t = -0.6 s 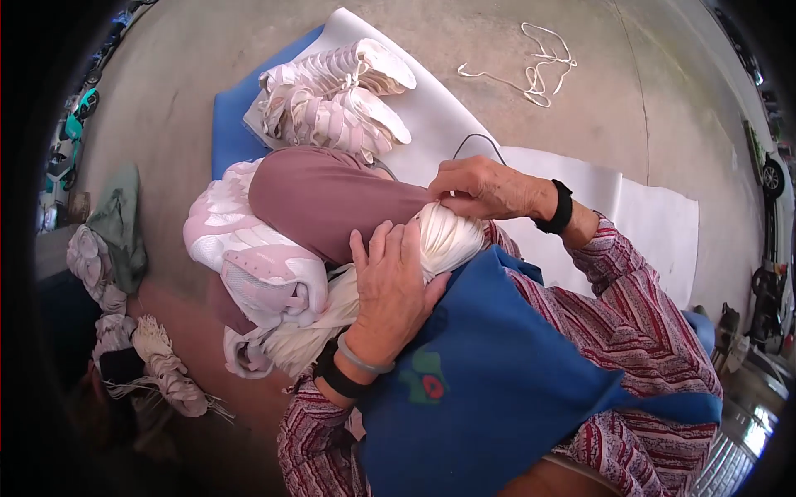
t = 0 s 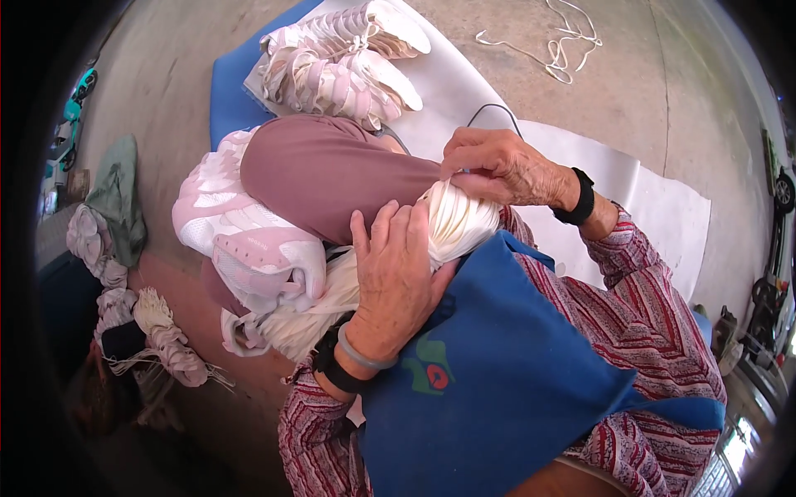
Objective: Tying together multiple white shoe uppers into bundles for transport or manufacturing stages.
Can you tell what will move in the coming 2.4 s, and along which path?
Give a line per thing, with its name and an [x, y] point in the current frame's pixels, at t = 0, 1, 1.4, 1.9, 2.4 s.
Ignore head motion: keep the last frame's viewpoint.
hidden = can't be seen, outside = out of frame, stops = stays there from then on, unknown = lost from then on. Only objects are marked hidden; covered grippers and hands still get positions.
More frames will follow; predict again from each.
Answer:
single white shoelace: [445, 184] hidden [200, 261] [204, 295] [259, 227]
pink and white shoe upper: [246, 226] [246, 226] [246, 226] [258, 225] [271, 201]

